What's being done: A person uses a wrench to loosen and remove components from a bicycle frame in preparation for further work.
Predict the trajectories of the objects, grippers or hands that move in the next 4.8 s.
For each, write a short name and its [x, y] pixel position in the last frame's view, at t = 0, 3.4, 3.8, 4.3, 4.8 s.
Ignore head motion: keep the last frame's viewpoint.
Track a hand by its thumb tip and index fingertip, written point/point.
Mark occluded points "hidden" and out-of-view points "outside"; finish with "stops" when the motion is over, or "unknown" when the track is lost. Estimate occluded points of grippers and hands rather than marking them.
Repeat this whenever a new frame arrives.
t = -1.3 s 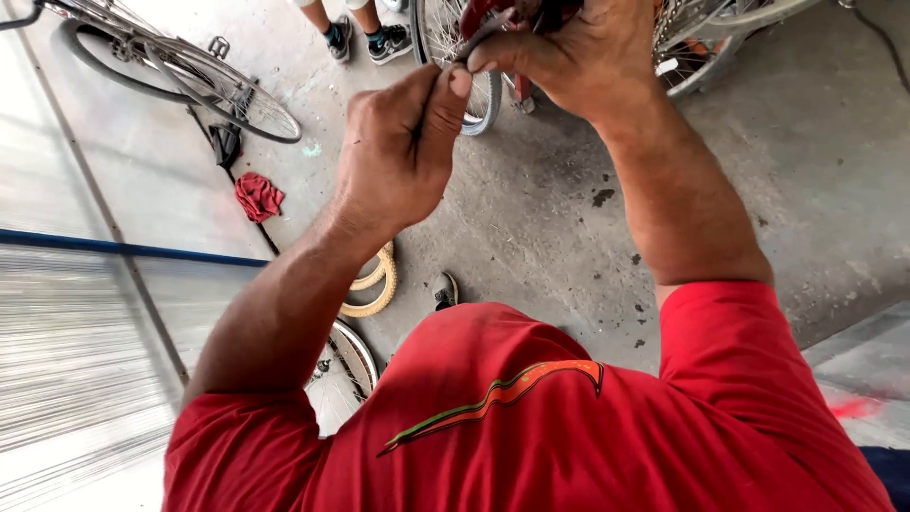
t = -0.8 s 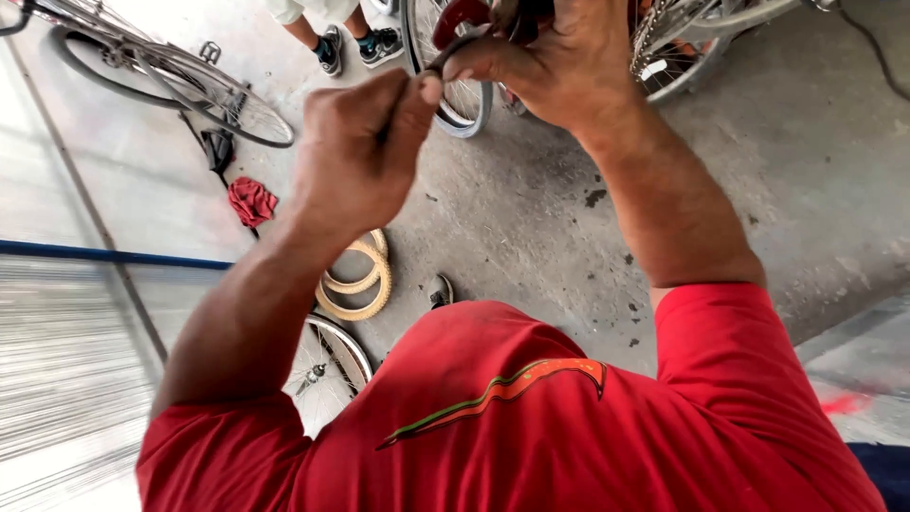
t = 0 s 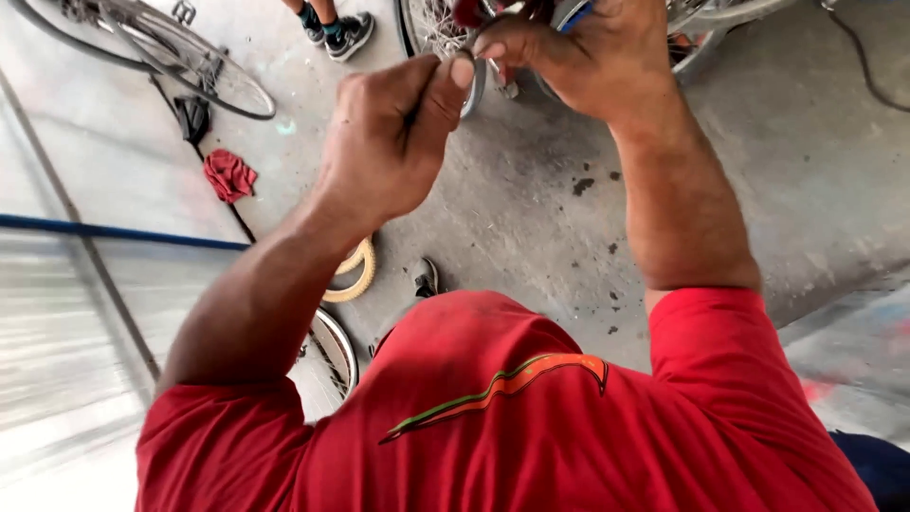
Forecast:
knife with dark handle: [475, 40] [289, 50] [416, 58] [467, 58] [463, 28]
left hand: [467, 78]/[445, 132] [287, 82]/[308, 138] [389, 73]/[413, 108] [443, 71]/[444, 136] [426, 48]/[444, 118]

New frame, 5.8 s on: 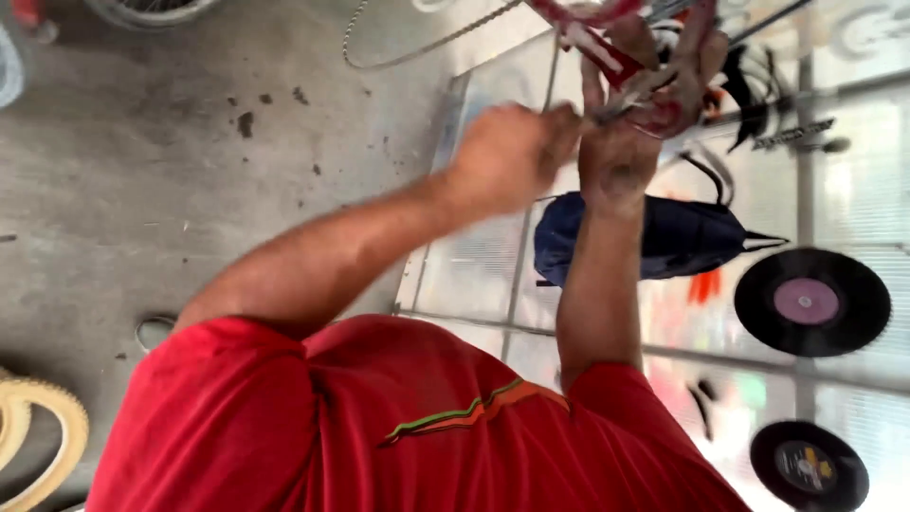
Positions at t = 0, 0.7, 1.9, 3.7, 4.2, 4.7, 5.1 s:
knife with dark handle: [603, 114] [596, 120] [633, 132] hidden hidden hidden [583, 228]
left hand: [580, 136]/[555, 149] [585, 142]/[592, 136] [606, 162]/[625, 110] [550, 97]/[519, 83] unknown
right hand: [663, 123]/[713, 44] [628, 207]/[714, 51] [713, 169]/[719, 68] unknown

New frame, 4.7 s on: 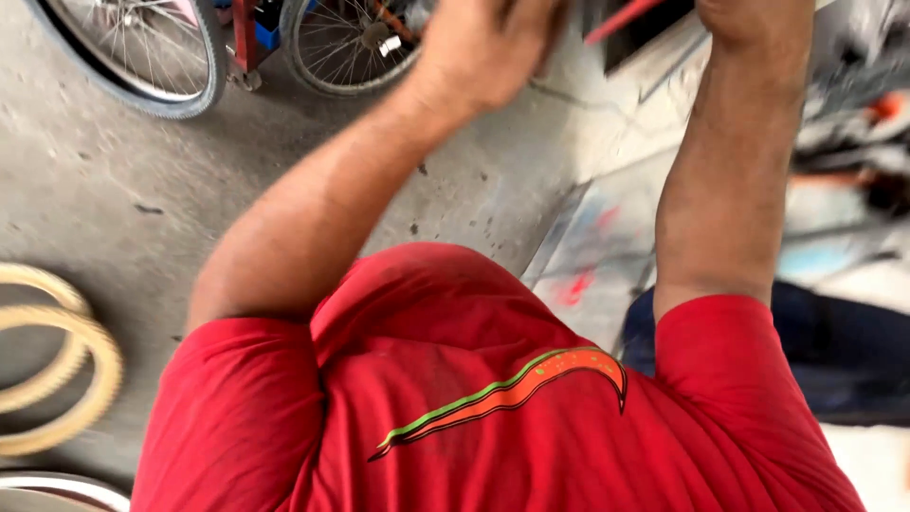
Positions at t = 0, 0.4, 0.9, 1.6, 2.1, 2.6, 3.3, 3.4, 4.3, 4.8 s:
knife with dark handle: hidden [648, 137] outside outside outside outside outside [666, 28] [665, 19] outside
left hand: outside/[527, 30] outside/[684, 41] outside/[707, 24] outside/[731, 41] outside/[700, 55] [775, 5]/[775, 7] outside/[707, 38] [638, 5]/[658, 82] [637, 35]/[650, 126] outside/[750, 26]

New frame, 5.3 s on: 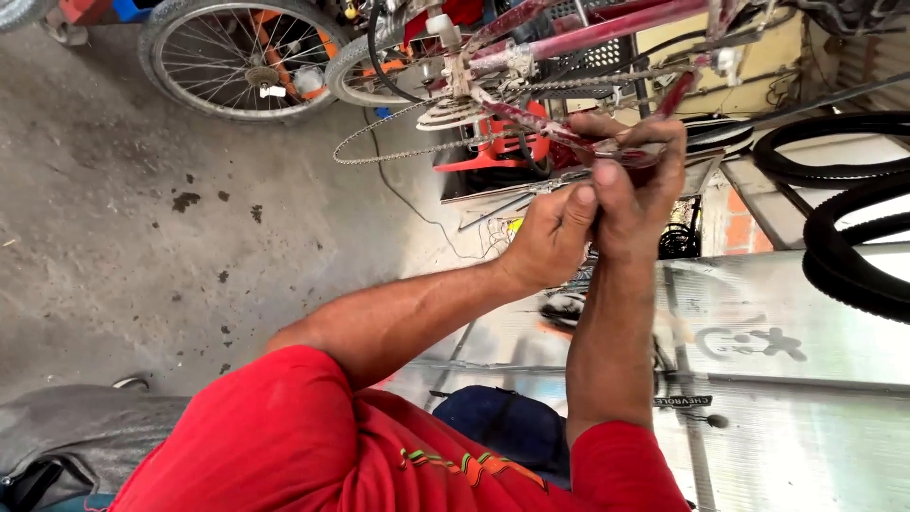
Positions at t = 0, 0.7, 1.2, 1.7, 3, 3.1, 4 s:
knife with dark handle: [600, 176] [607, 158] [592, 178] [605, 192] [615, 178] [626, 172] [632, 159]
left hand: [586, 180]/[593, 229] [581, 191]/[587, 245] [564, 192]/[569, 243] [576, 209]/[573, 267] [590, 200]/[582, 255] [598, 193]/[589, 249] [607, 180]/[602, 230]
right hand: [599, 166]/[625, 142] [601, 182]/[636, 130] [572, 199]/[631, 126] [592, 209]/[631, 128] [601, 203]/[636, 129] [608, 197]/[637, 132] [616, 249]/[642, 120]

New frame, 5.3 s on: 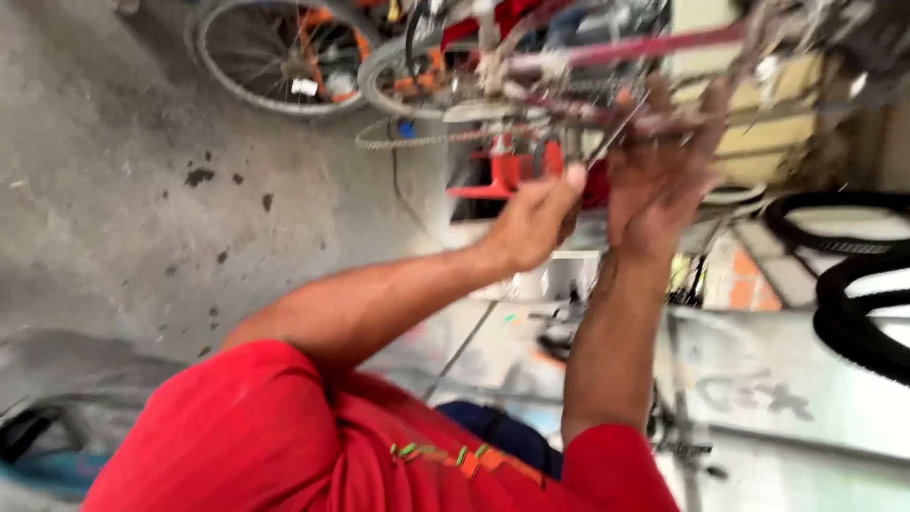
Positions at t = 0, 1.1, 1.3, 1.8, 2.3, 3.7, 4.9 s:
knife with dark handle: [600, 151] [461, 90] [435, 57] [522, 71] [577, 89] [626, 75] [624, 114]
left hand: [567, 173]/[548, 216] [436, 97]/[423, 136] [410, 51]/[394, 95] [503, 49]/[500, 75] [566, 94]/[549, 112] [611, 56]/[563, 90] [611, 91]/[553, 131]
right hand: [702, 179]/[710, 93] [627, 126]/[714, 90] [601, 118]/[719, 77] [585, 148]/[710, 93] [606, 130]/[680, 92] [527, 140]/[550, 157] [309, 186]/[365, 229]

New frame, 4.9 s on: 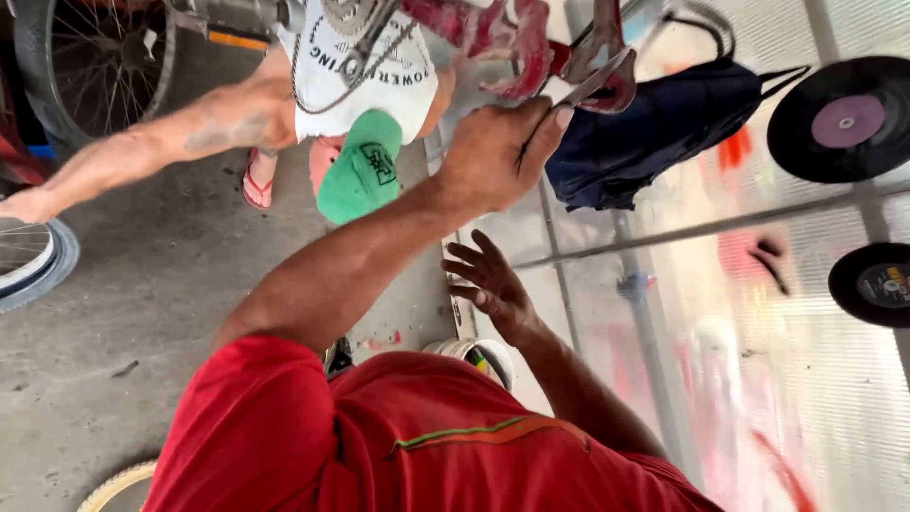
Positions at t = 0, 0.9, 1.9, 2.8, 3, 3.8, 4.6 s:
knife with dark handle: [580, 92] [582, 105] [568, 105] [576, 107] [585, 105] [533, 114] [476, 120]
left hand: [565, 116]/[540, 146] [569, 124]/[545, 155] [561, 133]/[539, 164] [579, 144]/[539, 133] [588, 140]/[557, 155] [540, 135]/[519, 175] [481, 139]/[470, 177]
right hand: [476, 298]/[475, 235] [471, 335]/[486, 298] [468, 346]/[478, 318] [433, 280]/[421, 259] [439, 274]/[424, 253] [427, 282]/[413, 269] [420, 271]/[407, 259]

